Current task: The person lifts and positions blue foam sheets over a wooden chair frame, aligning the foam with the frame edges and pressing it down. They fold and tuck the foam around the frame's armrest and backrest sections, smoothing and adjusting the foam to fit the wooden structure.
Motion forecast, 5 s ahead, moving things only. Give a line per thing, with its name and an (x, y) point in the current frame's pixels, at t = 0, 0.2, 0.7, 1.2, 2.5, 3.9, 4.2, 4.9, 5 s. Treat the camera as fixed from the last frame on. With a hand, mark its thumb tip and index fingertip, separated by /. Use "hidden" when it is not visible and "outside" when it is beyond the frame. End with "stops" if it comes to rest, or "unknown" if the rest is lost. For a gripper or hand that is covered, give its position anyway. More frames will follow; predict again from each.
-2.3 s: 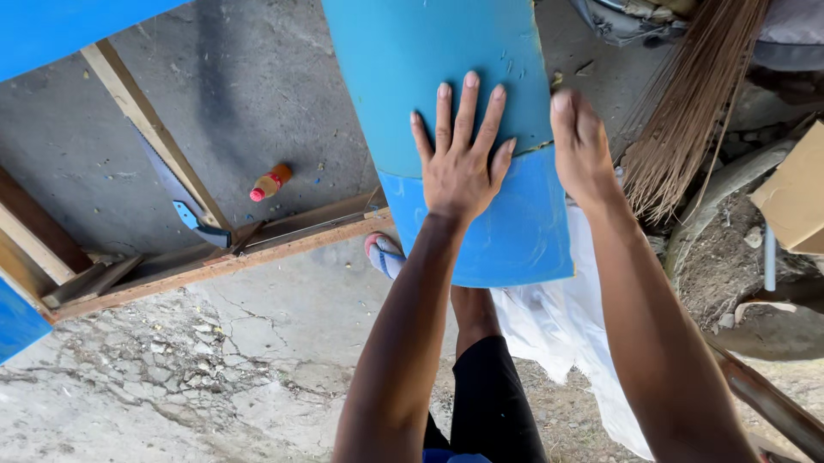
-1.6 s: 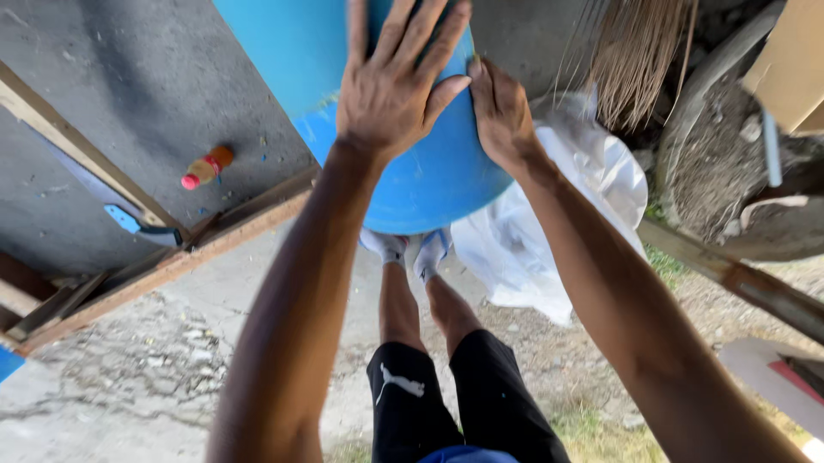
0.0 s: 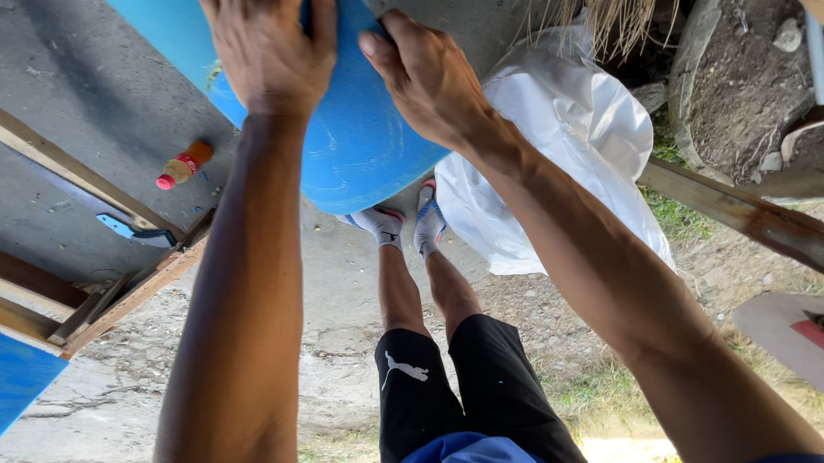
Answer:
right hand: (374, 35)/(394, 44) (372, 31)/(384, 42) (391, 14)/(374, 20) (396, 28)/outside (181, 400)/(168, 360) unknown

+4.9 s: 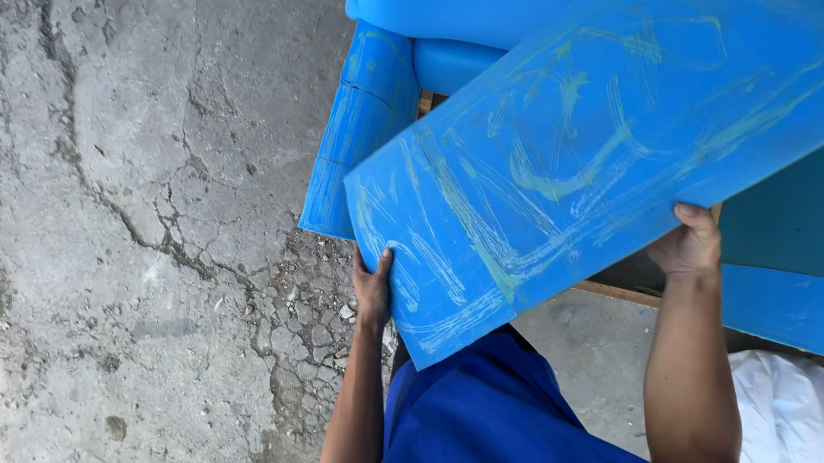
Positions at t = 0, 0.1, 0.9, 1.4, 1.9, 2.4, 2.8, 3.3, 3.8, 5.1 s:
teal and blue foam sheet: (599, 148) (586, 155) (489, 190) (417, 155) (399, 112) (311, 90) (300, 98) (308, 121) (353, 144) (419, 188)
left hand: (389, 250)/(361, 235) (384, 249)/(349, 233) (268, 153)/(297, 131) (290, 107)/(277, 62) (212, 3)/(213, 1) (47, 51)/(86, 34) (114, 113)/(136, 115) (146, 123)/(167, 132) (136, 130)/(153, 104) (198, 94)/(253, 93)
right hand: (680, 209)/(662, 173) (678, 217)/(676, 174) (603, 217)/(605, 203) (573, 248)/(556, 240) (567, 233)/(597, 237) (528, 176)/(583, 161) (408, 138)/(457, 90) (379, 137)/(408, 78) (518, 177)/(560, 147) (571, 275)/(597, 257)

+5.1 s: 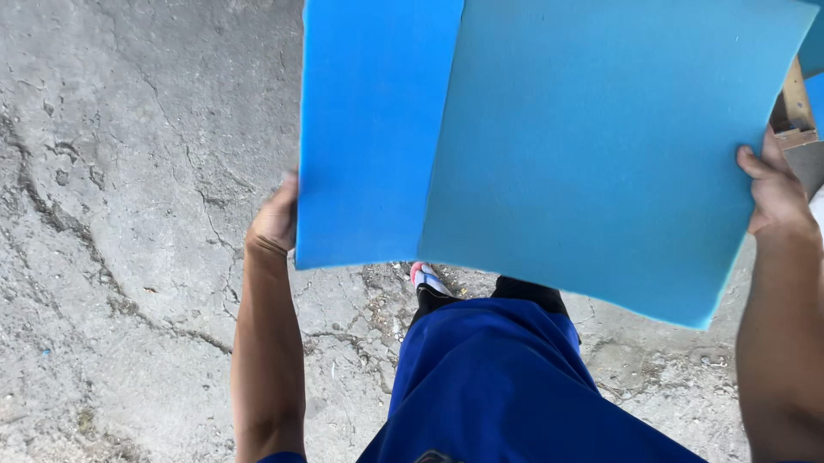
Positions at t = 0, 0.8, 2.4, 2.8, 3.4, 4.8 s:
teal and blue foam sheet: (541, 141) (562, 216) (391, 116) (405, 114) (400, 119) (414, 175)
left hand: (292, 164)/(319, 140) (429, 117)/(405, 97) (390, 243)/(399, 246) (449, 269)/(441, 266) (485, 244)/(478, 240) (361, 262)/(334, 260)
right hand: (738, 146)/(753, 114) (709, 207)/(723, 190) unknown

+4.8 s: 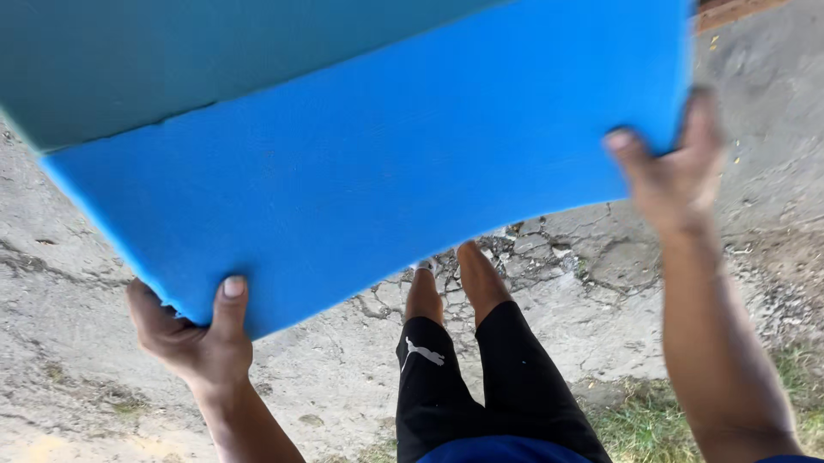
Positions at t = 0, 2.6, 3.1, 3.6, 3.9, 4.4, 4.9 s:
teal and blue foam sheet: (309, 58) (301, 34) (323, 38) (307, 42) (338, 26) outside outside
right hand: (612, 136)/(647, 107) (479, 86)/(475, 84) (476, 125)/(460, 117) (462, 141)/(451, 144) (448, 176)/(424, 183) (437, 161)/(442, 171) (444, 173)/(432, 183)

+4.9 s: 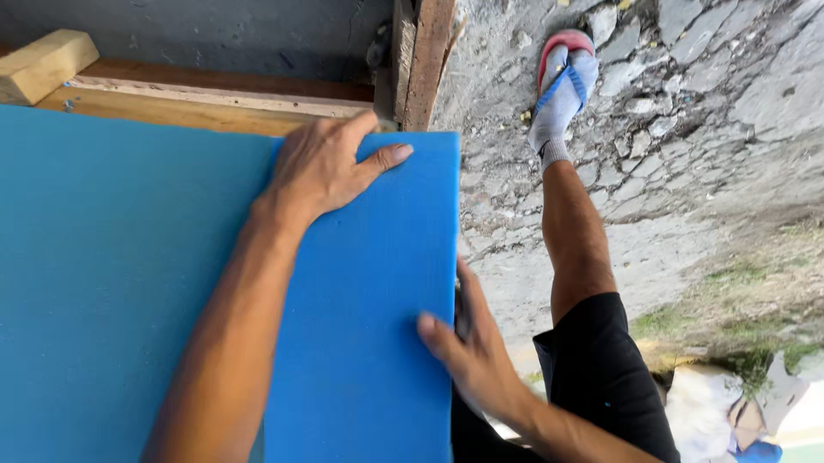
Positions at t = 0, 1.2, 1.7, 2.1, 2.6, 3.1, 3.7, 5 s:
teal and blue foam sheet: (161, 296) (196, 280) (170, 278) (186, 271) (167, 272) (189, 257) (192, 247) (173, 256)
left hand: (409, 163)/(365, 155) (410, 132)/(377, 136) (410, 108)/(389, 106) (390, 134)/(368, 134) (399, 137)/(373, 133) (385, 124)/(365, 123) (385, 132)/(362, 134) (380, 138)/(361, 141)
right hand: (423, 322)/(444, 263) (420, 280)/(454, 230) (439, 305)/(469, 243) (384, 351)/(429, 278) (401, 345)/(434, 288) (402, 335)/(424, 279) (399, 332)/(415, 277) (370, 384)/(392, 323)

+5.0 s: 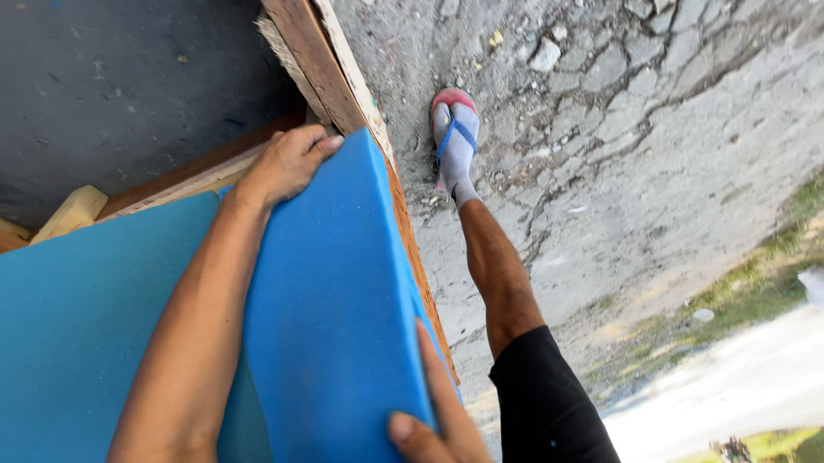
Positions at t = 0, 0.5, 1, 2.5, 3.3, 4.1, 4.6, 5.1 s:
teal and blue foam sheet: (167, 347) (153, 351) (178, 343) (203, 338) (208, 365) (221, 352) (224, 353) (231, 344)
left hand: (339, 144)/(327, 155) (334, 136)/(318, 152) (346, 131)/(329, 145) (377, 132)/(373, 154) (197, 171)/(192, 187) (228, 177)/(228, 190) (233, 178)/(235, 191) (244, 174)/(236, 183)
right hand: (394, 408)/(417, 327) (383, 399)/(406, 329) (427, 381)/(445, 328) (424, 145)/(423, 146) (329, 154)/(314, 113) (271, 166)/(280, 163) (276, 161)/(286, 157) (278, 160)/(288, 150)

